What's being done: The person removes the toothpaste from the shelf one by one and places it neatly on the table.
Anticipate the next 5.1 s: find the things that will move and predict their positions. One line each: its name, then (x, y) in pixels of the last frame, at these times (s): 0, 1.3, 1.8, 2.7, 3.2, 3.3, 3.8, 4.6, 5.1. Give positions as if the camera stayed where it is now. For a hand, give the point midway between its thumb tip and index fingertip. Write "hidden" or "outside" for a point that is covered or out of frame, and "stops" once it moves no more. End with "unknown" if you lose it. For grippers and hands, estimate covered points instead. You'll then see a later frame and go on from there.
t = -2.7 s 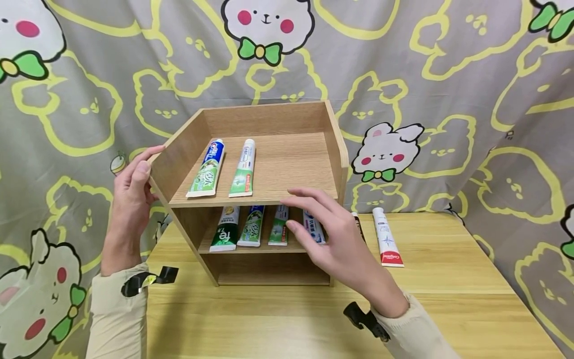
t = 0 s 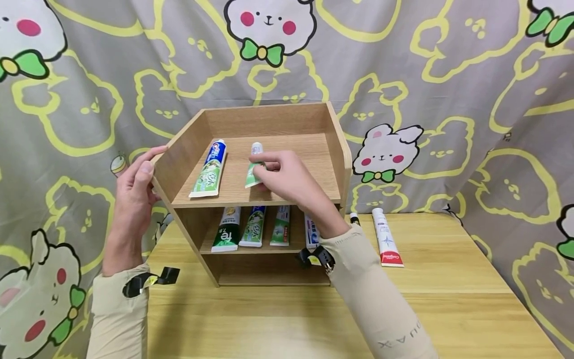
white and green toothpaste tube: (255, 166) (267, 167) (273, 177) (312, 197) (344, 201) (351, 201) (383, 202) (421, 193) (430, 191)
right hand: (252, 164) (263, 188) (272, 206) (314, 232) (348, 238) (355, 238) (390, 239) (429, 221) (439, 215)

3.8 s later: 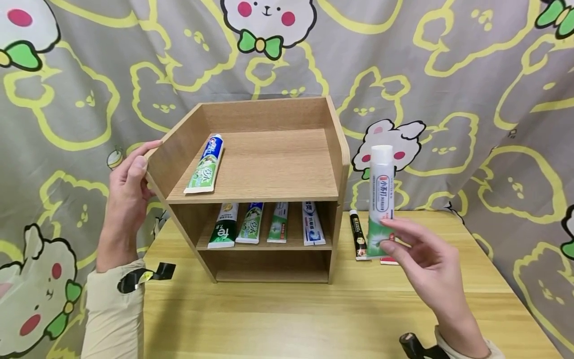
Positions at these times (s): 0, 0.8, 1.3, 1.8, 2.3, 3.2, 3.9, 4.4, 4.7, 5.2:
white and green toothpaste tube: (381, 200) (421, 191) (431, 189) (428, 196) (423, 208) (419, 218) (413, 228) (409, 232) stops
right hand: (388, 238) (429, 220) (440, 214) (437, 216) (434, 220) (427, 232) (422, 238) (419, 242) stops

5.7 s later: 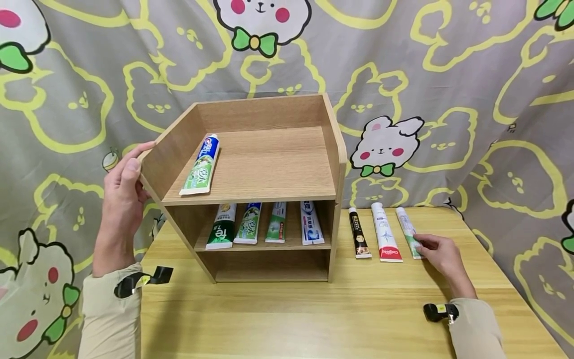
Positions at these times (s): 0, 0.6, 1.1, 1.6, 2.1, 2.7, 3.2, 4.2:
right hand: (419, 244) (422, 237) (421, 227) (426, 218) (428, 214) (424, 214) (398, 228) (333, 238)

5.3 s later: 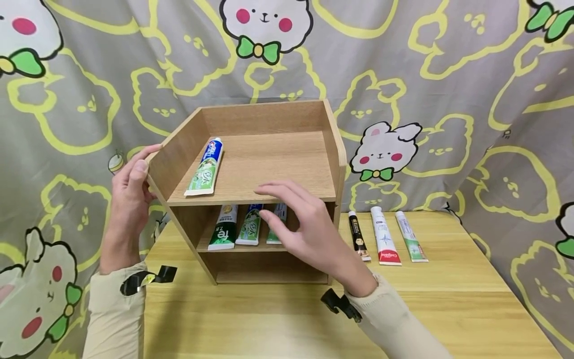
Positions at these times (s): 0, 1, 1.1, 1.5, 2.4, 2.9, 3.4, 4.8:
blue and green Crest toothpaste tube: (207, 167) (207, 167) (207, 167) (207, 168) (209, 169) (214, 172) (214, 171) (221, 181)
right hand: (257, 203) (205, 176) (200, 174) (191, 171) (195, 173) (204, 172) (207, 172) (219, 205)

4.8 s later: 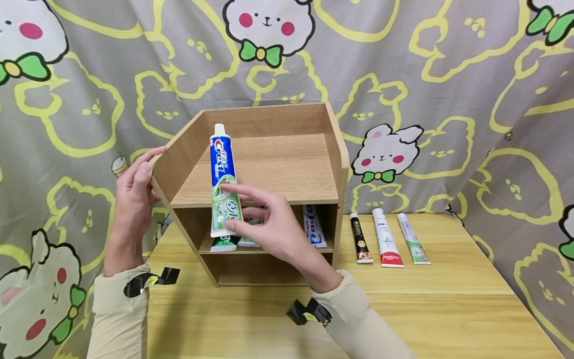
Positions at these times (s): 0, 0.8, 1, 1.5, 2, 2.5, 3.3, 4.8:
blue and green Crest toothpaste tube: (224, 182) (236, 202) (243, 209) (259, 220) (286, 227) (306, 222) (349, 209) (427, 183)
right hand: (223, 207) (239, 237) (246, 245) (264, 259) (292, 267) (315, 262) (359, 247) (439, 213)

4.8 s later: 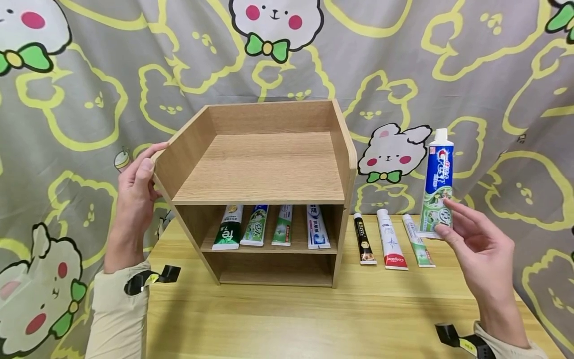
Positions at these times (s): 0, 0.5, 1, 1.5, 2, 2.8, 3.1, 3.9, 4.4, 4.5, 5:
blue and green Crest toothpaste tube: (438, 185) (454, 186) (463, 190) (461, 199) (459, 208) (451, 225) (448, 228) (440, 239) stops
right hand: (449, 217) (466, 215) (475, 216) (476, 221) (474, 225) (465, 238) (462, 242) (454, 250) unknown

